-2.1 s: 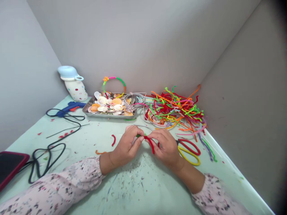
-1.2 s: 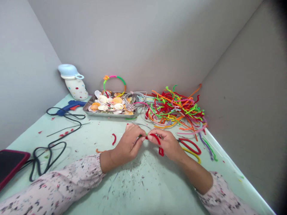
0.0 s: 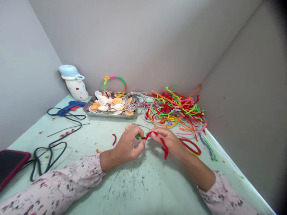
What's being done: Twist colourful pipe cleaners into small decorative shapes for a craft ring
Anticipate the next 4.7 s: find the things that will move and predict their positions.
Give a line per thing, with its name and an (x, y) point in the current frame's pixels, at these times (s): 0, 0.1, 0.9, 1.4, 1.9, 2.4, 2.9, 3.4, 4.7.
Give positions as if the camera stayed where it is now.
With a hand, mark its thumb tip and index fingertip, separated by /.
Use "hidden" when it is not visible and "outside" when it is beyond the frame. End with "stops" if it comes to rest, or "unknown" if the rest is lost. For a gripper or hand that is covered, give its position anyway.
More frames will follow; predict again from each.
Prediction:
long red pipe cleaner: (163, 142) (174, 153) (175, 143) (173, 126) (147, 136) (146, 135) (147, 138) (147, 138) (148, 143)

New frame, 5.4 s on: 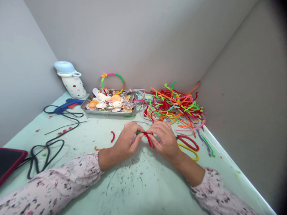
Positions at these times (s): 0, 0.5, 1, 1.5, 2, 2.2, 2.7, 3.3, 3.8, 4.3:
long red pipe cleaner: (149, 140) (148, 137) (147, 137) (161, 152) (158, 150) (158, 147) (165, 147) (173, 141) (173, 134) (172, 129)
left hand: (142, 135)/(144, 134) (141, 133)/(142, 132) (139, 130)/(141, 129) (140, 131)/(142, 130) (141, 134)/(144, 134) (142, 134)/(144, 135) (143, 134)/(144, 136) (143, 135)/(144, 136) stops
right hand: (149, 134)/(146, 133) (152, 134)/(149, 130) (152, 136)/(147, 131) (151, 131)/(148, 127) (149, 135)/(145, 132) (149, 134)/(144, 133) (147, 134)/(145, 134) (148, 132)/(147, 135) (148, 132)/(149, 139) (148, 132)/(148, 138)

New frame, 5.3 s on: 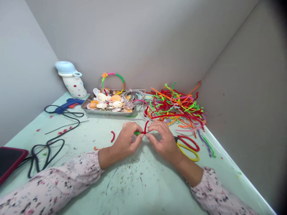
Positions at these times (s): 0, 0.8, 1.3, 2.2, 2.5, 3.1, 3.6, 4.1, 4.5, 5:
long red pipe cleaner: (147, 123) (146, 125) (146, 128) (145, 134) (146, 137) (146, 137) (145, 134) (145, 137) stops
right hand: (148, 135)/(148, 132) (147, 135)/(146, 134) (147, 136)/(146, 135) (147, 134)/(147, 136) (147, 134)/(147, 138) (148, 133)/(147, 138) (150, 133)/(148, 128) (147, 135)/(147, 131) (147, 136)/(146, 133) (148, 135)/(147, 134)

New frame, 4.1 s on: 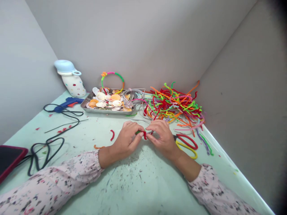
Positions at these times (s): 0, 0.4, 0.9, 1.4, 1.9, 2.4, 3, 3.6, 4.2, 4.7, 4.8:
long red pipe cleaner: (145, 136) (145, 137) (147, 137) (150, 137) (151, 139) (150, 136) (151, 131) (164, 136) (167, 133) (168, 128) (169, 128)
wire ring wrapped in green pipe cleaner: (139, 132) (138, 132) (138, 132) (139, 133) (140, 133) (138, 132) (131, 127) (137, 131) (139, 133) stops
left hand: (143, 133)/(145, 135) (143, 133)/(144, 134) (143, 132)/(145, 134) (143, 133)/(145, 135) (143, 134)/(144, 136) (143, 134)/(143, 135) (138, 127)/(136, 129) (141, 133)/(142, 134) (143, 134)/(143, 135) stops
right hand: (147, 133)/(146, 130) (146, 134)/(146, 131) (148, 134)/(146, 133) (148, 132)/(147, 133) (148, 133)/(147, 134) (151, 131)/(149, 128) (155, 143)/(152, 137) (148, 133)/(145, 129) (148, 131)/(146, 134) (148, 131)/(148, 138) (148, 131)/(149, 138)

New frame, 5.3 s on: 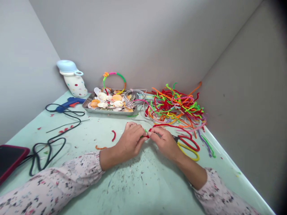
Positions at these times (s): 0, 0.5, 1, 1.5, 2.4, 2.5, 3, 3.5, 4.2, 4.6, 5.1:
long red pipe cleaner: (170, 125) (171, 129) (173, 125) (165, 120) (151, 123) (149, 126) (146, 133) (146, 135) stops
left hand: (146, 138)/(145, 140) (146, 135)/(144, 137) (144, 132)/(145, 134) (144, 133)/(144, 134) (144, 134)/(144, 135) stops
right hand: (150, 132)/(151, 140) (150, 132)/(149, 135) (150, 133)/(147, 131) (149, 134)/(146, 132) (149, 134)/(147, 132) (149, 133)/(146, 132) (149, 134)/(147, 134) (149, 134)/(147, 136) stops

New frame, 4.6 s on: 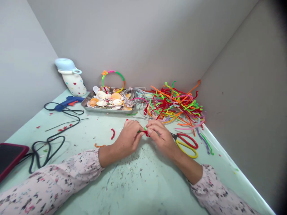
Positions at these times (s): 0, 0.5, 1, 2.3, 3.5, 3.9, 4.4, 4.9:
long red pipe cleaner: (147, 133) (147, 133) (147, 120) (152, 121) (172, 148) (168, 141) (167, 136) (167, 131)
wire ring wrapped in green pipe cleaner: (140, 131) (140, 131) (135, 125) (131, 121) (139, 132) (140, 131) stops
left hand: (144, 133)/(144, 135) (144, 133)/(144, 135) (138, 126)/(141, 126) (132, 122)/(136, 121) (143, 132)/(145, 135) stops
right hand: (149, 130)/(146, 134) (150, 130)/(147, 135) (149, 131)/(147, 127) (144, 139)/(141, 126) (150, 134)/(146, 135) (150, 133)/(148, 134) stops

